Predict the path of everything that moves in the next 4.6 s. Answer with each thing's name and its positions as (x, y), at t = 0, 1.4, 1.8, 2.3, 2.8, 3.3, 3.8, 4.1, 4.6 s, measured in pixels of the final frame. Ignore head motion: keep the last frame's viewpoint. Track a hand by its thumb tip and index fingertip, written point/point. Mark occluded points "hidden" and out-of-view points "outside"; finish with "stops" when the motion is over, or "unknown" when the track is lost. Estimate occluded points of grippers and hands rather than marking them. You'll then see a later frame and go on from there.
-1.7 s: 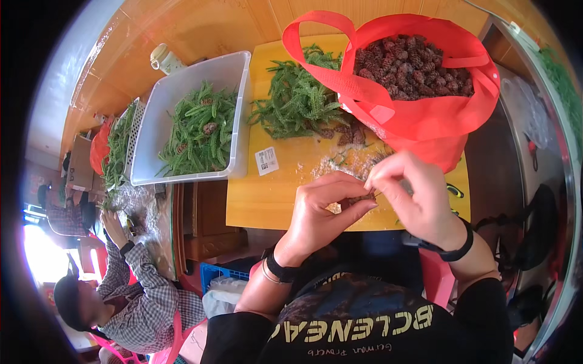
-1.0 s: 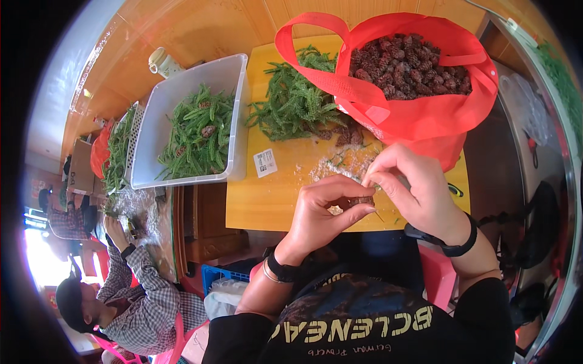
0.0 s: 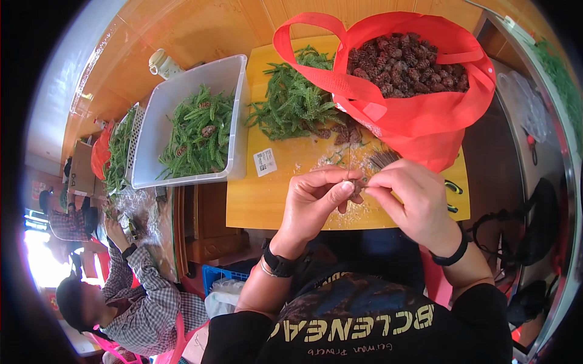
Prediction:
small pine cone with wire: (353, 187) (360, 209) (358, 203) (361, 208) (362, 199) (354, 193) (345, 183) stops
yellow and black needle-nose pliers: (451, 193) (451, 193) (451, 193) (451, 193) (451, 193) (428, 188) (444, 191) (446, 199) (408, 193)
left hand: (350, 186)/(359, 172) (359, 214)/(367, 198) (372, 217)/(366, 193) (365, 217)/(366, 196) (366, 206)/(364, 190) (348, 197)/(359, 178) (340, 190)/(345, 168) (341, 189)/(346, 167) (338, 192)/(344, 172)
right hand: (374, 188)/(379, 183) (367, 211)/(369, 198) (368, 203)/(378, 193) (372, 211)/(380, 201) (376, 200)/(381, 195) (432, 201)/(435, 181) (453, 203)/(457, 187) (450, 215)/(448, 211) (420, 214)/(430, 200)

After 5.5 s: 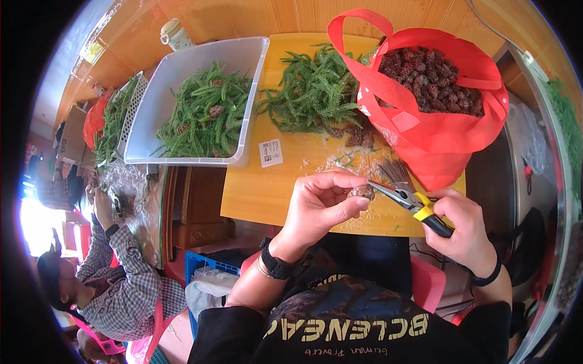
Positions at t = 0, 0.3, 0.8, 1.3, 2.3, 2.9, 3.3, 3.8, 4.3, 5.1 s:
small pine cone with wire: (363, 193) (364, 190) (363, 189) (367, 186) (353, 172) (362, 177) (382, 190) (391, 201) (388, 196) (378, 202)
yellow and black needle-nose pliers: (417, 207) (420, 204) (418, 204) (419, 204) (431, 208) (427, 198) (434, 199) stops
green artificial fir sprig: hidden hidden hidden hidden hidden hidden hidden (323, 110) (324, 155) (339, 173)
left hand: (360, 203)/(363, 180) (365, 200)/(365, 173) (364, 197)/(363, 176) (366, 190)/(363, 172) (355, 182)/(349, 161) (355, 185)/(361, 169) (378, 206)/(378, 182) (349, 131)/(342, 117) (330, 166)/(307, 157) (343, 174)/(347, 155)
right hand: (430, 225)/(440, 217) (430, 221)/(440, 214) (427, 224)/(438, 216) (428, 224)/(440, 216) (433, 232)/(447, 222) (431, 215)/(437, 203) (389, 189)/(379, 175) (394, 202)/(387, 192) (391, 196)/(379, 187) (373, 206)/(368, 196)

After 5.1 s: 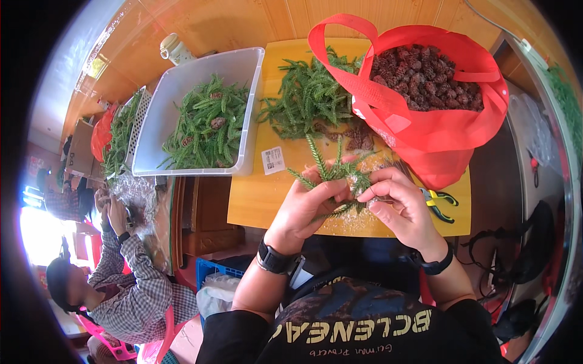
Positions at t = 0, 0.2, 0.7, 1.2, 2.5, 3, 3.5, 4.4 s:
small pine cone with wire: (374, 204) (374, 208) (375, 210) (376, 212) (394, 203) (371, 209) (367, 204) hidden
green artificial fir sprig: (335, 177) (337, 180) (339, 187) (341, 188) (341, 189) (346, 191) (348, 194) (352, 195)
left hand: (340, 177)/(344, 158) (343, 182)/(344, 172) (359, 190)/(355, 161) (358, 184)/(360, 172) (338, 183)/(333, 174) (345, 189)/(340, 180) (356, 199)/(347, 182) (357, 195)/(351, 185)
right hand: (370, 208)/(365, 198) (368, 214)/(366, 204) (369, 216)/(368, 207) (370, 219)/(369, 210) (388, 209)/(386, 195) (361, 219)/(377, 186) (364, 207)/(366, 172) (367, 209)/(371, 167)

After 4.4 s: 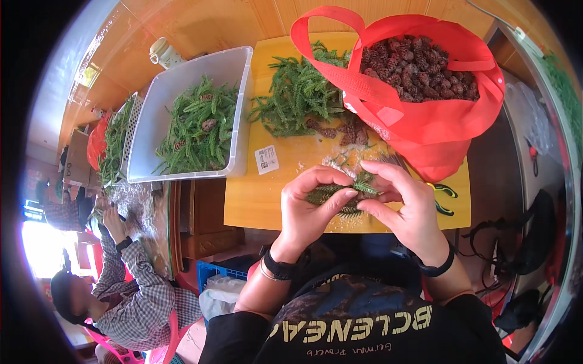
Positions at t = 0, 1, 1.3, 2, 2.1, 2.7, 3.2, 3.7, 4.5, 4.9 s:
small pine cone with wire: hidden (365, 189) (367, 190) (364, 187) (362, 185) (360, 193) (371, 216) (373, 218) hidden hidden
green artificial fir sprig: (346, 193) (345, 191) (348, 195) (353, 190) (353, 190) (353, 198) (358, 225) (358, 228) stops
left hand: (352, 193)/(346, 182) (352, 186)/(344, 175) (355, 195)/(347, 184) (363, 201)/(341, 186) (364, 200)/(340, 186) (358, 202)/(340, 190) (373, 227)/(360, 212) (375, 231)/(360, 215) (372, 224)/(357, 217) (372, 224)/(355, 216)
right hand: (362, 206)/(364, 163) (361, 199)/(365, 173) (363, 201)/(365, 173) (370, 199)/(363, 167) (370, 196)/(366, 162) (368, 198)/(364, 168) (378, 210)/(368, 186) (372, 211)/(377, 200) (366, 207)/(373, 196) (371, 210)/(375, 200)

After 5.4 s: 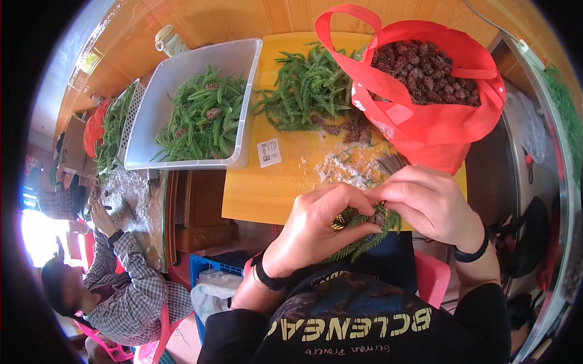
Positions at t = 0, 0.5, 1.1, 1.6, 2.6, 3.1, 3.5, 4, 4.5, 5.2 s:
small pine cone with wire: (377, 215) (376, 215) (368, 209) (365, 228) (351, 236) (357, 218) (356, 208) (354, 196) (354, 220) (356, 190)
yellow and black needle-nose pliers: hidden hidden (431, 194) (430, 194) (416, 218) (420, 208) (416, 190) (426, 198) (416, 206) (418, 193)
green artificial fir sprig: (368, 227) (372, 225) (375, 216) (374, 237) (359, 247) (359, 227) (347, 155) (356, 207) (362, 232) (355, 199)
left hand: (376, 229)/(363, 211) (377, 227)/(366, 206) (367, 216)/(347, 191) (365, 235)/(349, 202) (346, 240)/(341, 202) (355, 233)/(346, 199) (356, 186)/(357, 182) (357, 206)/(335, 179) (343, 228)/(339, 193) (357, 201)/(348, 184)
right hand: (387, 206)/(382, 196) (386, 206)/(385, 195) (431, 189)/(438, 172) (440, 206)/(445, 194) (422, 238)/(433, 226) (426, 224)/(439, 217) (429, 207)/(441, 203) (438, 223)/(453, 208) (424, 231)/(435, 215) (427, 211)/(441, 203)

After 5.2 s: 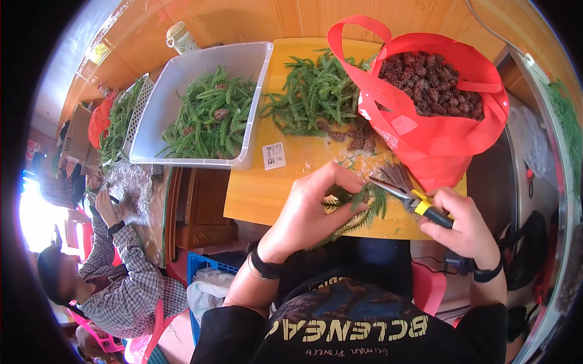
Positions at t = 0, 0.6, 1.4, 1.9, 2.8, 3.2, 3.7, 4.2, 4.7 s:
small pine cone with wire: (359, 197) (358, 231) (371, 237) (368, 243) (374, 246) (379, 236) (372, 245) (374, 245) (386, 232)
yellow and black needle-nose pliers: (419, 203) (406, 187) (407, 174) stops
green artificial fir sprig: (358, 206) (359, 243) (369, 237) (367, 254) (370, 258) (374, 250) (368, 256) (370, 257) (381, 243)
left hand: (360, 208)/(352, 191) (359, 233)/(354, 207) (367, 242)/(369, 221) (366, 250)/(365, 221) (374, 247)/(372, 221) (378, 243)/(372, 219) (370, 249)/(367, 221) (370, 245)/(370, 222) (379, 238)/(371, 227)
right hand: (426, 221)/(440, 214) (413, 212)/(421, 186) (392, 220)/(396, 212) (398, 221)/(395, 220) (403, 225)/(406, 222) (406, 219)/(407, 207) (407, 226)/(408, 218) (411, 223)/(406, 213) (407, 218)/(408, 197)

